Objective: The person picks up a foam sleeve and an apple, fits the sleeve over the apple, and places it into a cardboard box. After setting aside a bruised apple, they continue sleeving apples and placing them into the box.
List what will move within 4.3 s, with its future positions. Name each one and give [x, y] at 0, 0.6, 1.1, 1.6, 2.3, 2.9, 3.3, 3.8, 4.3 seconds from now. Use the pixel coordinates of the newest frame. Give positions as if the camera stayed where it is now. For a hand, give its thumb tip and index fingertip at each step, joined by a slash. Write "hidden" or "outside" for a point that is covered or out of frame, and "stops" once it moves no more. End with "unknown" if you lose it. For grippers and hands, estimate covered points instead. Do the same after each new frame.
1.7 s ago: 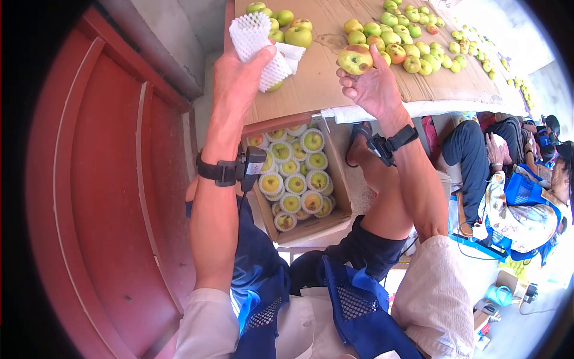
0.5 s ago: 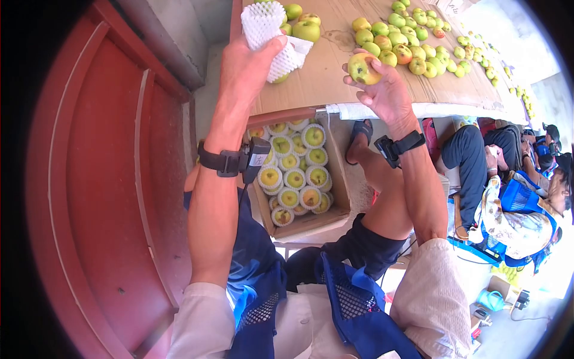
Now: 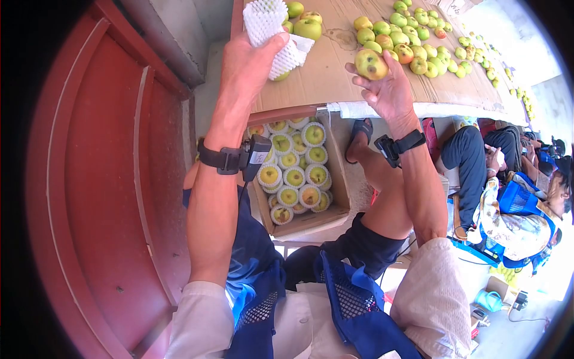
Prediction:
white foam net sleeve: [273, 36] [272, 37] [276, 37] [275, 37] [278, 37] [280, 40] [280, 42] [299, 47] [307, 51]
bruised yellow apple: [371, 64] [374, 65] [351, 80] stops
left hand: [286, 36]/[281, 27] [286, 36]/[281, 28] [289, 37]/[285, 30] [289, 38]/[283, 28] [289, 39]/[287, 32] [294, 41]/[289, 35] [295, 39]/[292, 34] [317, 46]/[309, 36] [326, 52]/[313, 34]
right hand: [386, 55]/[360, 50] [397, 55]/[363, 56] [340, 91]/[353, 66] [339, 91]/[349, 67] [344, 95]/[354, 68] [350, 96]/[355, 66] [387, 78]/[383, 72] [400, 65]/[386, 76] [364, 80]/[356, 79]

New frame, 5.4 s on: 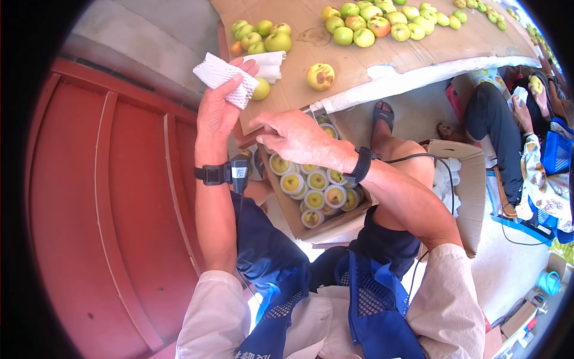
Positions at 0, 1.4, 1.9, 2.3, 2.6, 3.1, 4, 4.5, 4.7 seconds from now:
white foam net sleeve: [225, 80] [242, 79] [356, 37] [363, 40] [368, 38] [376, 36] [359, 66] [353, 70] [353, 69]
bruised yellow apple: [320, 76] [320, 76] [319, 77] [318, 72] [292, 60] [179, 148] [259, 226] stops
left hand: [242, 77]/[241, 60] [253, 85]/[257, 69] [311, 90]/[301, 68] [326, 81]/[318, 62] [268, 50]/[296, 49] [160, 151]/[184, 140] [268, 229]/[257, 222] [263, 235]/[257, 226] [262, 238]/[255, 231]
right hand: [266, 136]/[255, 130] [312, 56]/[312, 47] [372, 28]/[367, 25] [383, 32]/[377, 29] unknown

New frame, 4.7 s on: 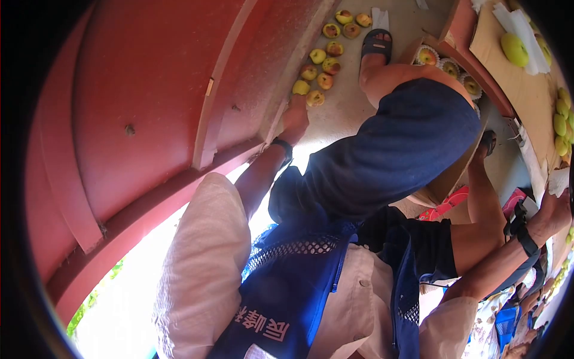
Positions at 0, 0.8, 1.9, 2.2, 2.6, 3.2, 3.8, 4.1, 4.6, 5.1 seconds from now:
white foam net sleeve: [559, 181] [562, 179] [571, 162] hidden hidden [565, 148] [563, 149] [567, 153] stops
left hand: [306, 112]/[305, 98] [289, 97]/[288, 104] [571, 174]/[566, 161] unknown

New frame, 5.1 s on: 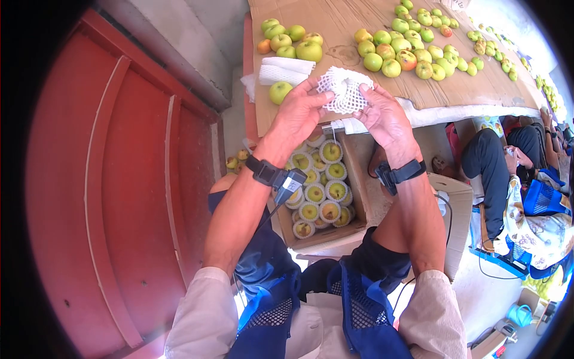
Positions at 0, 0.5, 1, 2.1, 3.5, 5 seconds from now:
white foam net sleeve: [344, 90] [345, 91] [345, 92] [362, 91] [346, 103] [308, 64]
left hand: [330, 92]/[330, 78] [327, 88]/[331, 78] [326, 87]/[331, 78] [327, 83]/[325, 65] [342, 95]/[342, 99] [286, 63]/[289, 61]
right hand: [365, 86]/[358, 82] [368, 83]/[355, 79] [366, 85]/[355, 81] [369, 91]/[359, 75] [357, 95]/[358, 85] [394, 65]/[399, 55]

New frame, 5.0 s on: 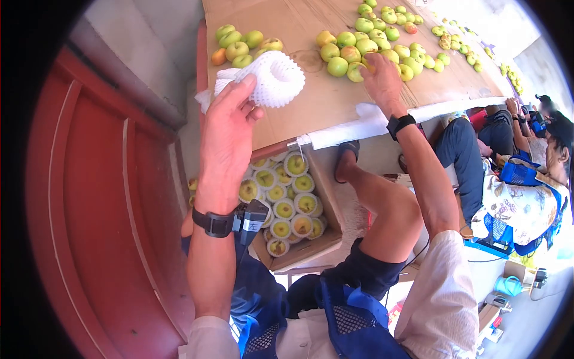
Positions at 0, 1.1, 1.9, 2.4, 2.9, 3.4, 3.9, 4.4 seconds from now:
white foam net sleeve: [273, 79] [255, 81] [271, 92] [277, 91] [278, 92] [286, 96] [290, 100] [290, 110]
green apple: [337, 66] [350, 66] [312, 88] [329, 84] [326, 92] [324, 94] [322, 100] [310, 113]
left hand: [247, 80]/[250, 77] [235, 79]/[242, 76] [262, 86]/[269, 84] [271, 83]/[275, 84] [274, 84]/[278, 82] [280, 89]/[287, 82] [276, 93]/[288, 83] [284, 99]/[285, 85]
right hand: [362, 70]/[367, 58] [371, 66]/[346, 60] [323, 92]/[315, 74] [354, 83]/[327, 78] [343, 100]/[325, 80] [346, 102]/[324, 79] [328, 116]/[324, 81] [312, 136]/[322, 80]

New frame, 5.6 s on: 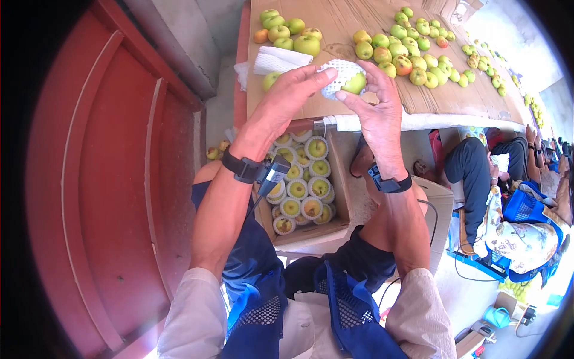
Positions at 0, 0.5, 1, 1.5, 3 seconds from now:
white foam net sleeve: [337, 79] [339, 81] [332, 87] [338, 88] [336, 129]
green apple: [351, 82] [350, 79] [334, 86] [337, 86] [339, 126]
left hand: [333, 71]/[341, 79] [331, 76]/[329, 79] [335, 86]/[332, 78] [335, 81]/[339, 75] [335, 120]/[335, 119]
right hand: [338, 96]/[360, 64] [337, 93]/[358, 64] [333, 98]/[351, 66] [367, 88]/[360, 79] [336, 144]/[340, 112]

